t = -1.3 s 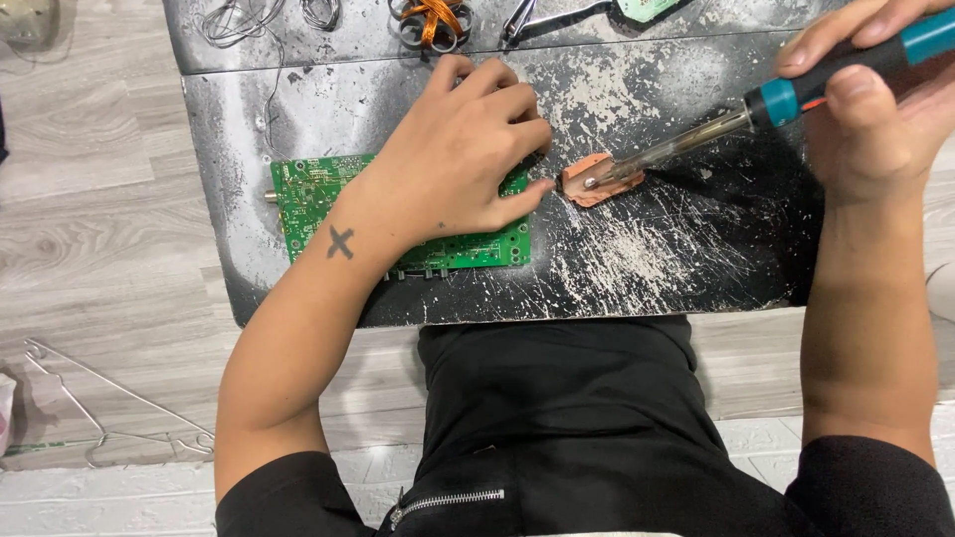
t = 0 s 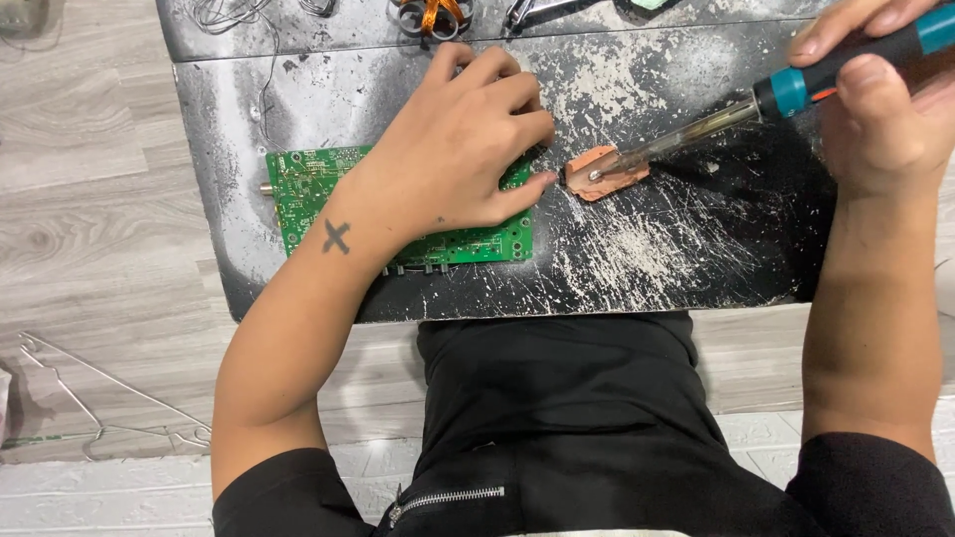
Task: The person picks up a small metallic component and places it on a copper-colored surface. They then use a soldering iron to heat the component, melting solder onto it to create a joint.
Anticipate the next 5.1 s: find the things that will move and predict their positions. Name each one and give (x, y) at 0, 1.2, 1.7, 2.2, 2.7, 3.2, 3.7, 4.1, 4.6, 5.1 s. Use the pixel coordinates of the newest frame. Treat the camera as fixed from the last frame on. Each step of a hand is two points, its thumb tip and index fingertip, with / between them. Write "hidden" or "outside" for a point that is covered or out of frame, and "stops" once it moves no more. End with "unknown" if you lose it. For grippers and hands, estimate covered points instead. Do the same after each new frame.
soldering iron with teal and black handle: (785, 94) (772, 96) (782, 90) (779, 92) (802, 79) (787, 84) (809, 77) (788, 83) (812, 75) (790, 80)
right hand: (853, 63)/(881, 30) (836, 64)/(862, 31) (846, 61)/(868, 25) (843, 64)/(865, 25) (874, 50)/(887, 17) (856, 55)/(870, 22) (883, 49)/(889, 18) (854, 54)/(870, 20) (881, 45)/(846, 34) (856, 48)/(826, 39)

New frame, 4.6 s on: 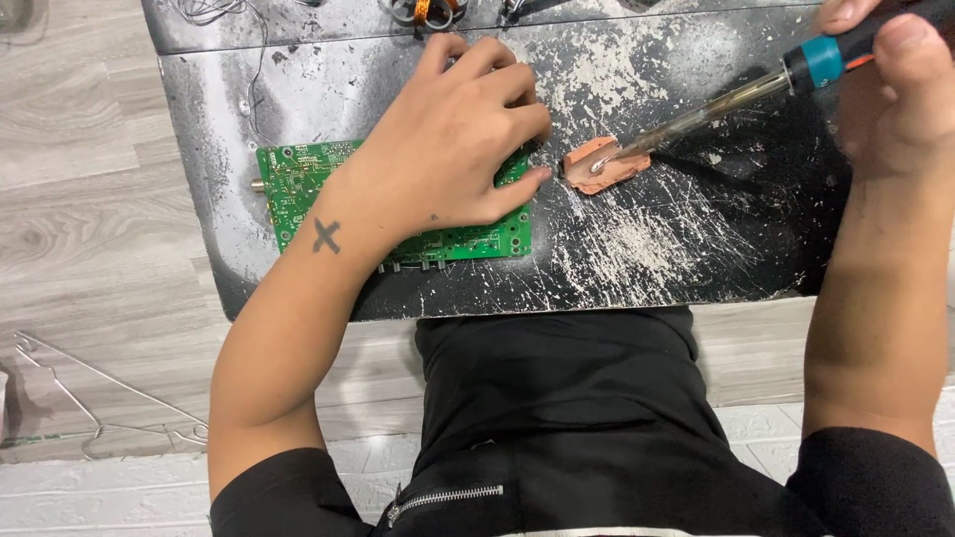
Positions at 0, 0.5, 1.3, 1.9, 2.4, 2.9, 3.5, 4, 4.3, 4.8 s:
soldering iron with teal and black handle: (818, 63) (796, 68) (791, 71) (800, 67) (812, 63) (807, 63) (805, 66) (795, 68) stops
right hand: (891, 31)/(853, 20) (864, 34)/(833, 26) (860, 37)/(874, 7) (871, 36)/(843, 25) (886, 30)/(849, 19) (880, 30)/(851, 16) (875, 35)/(843, 27) (862, 33)/(840, 22) (861, 30)/(827, 27) (856, 27)/(837, 15)

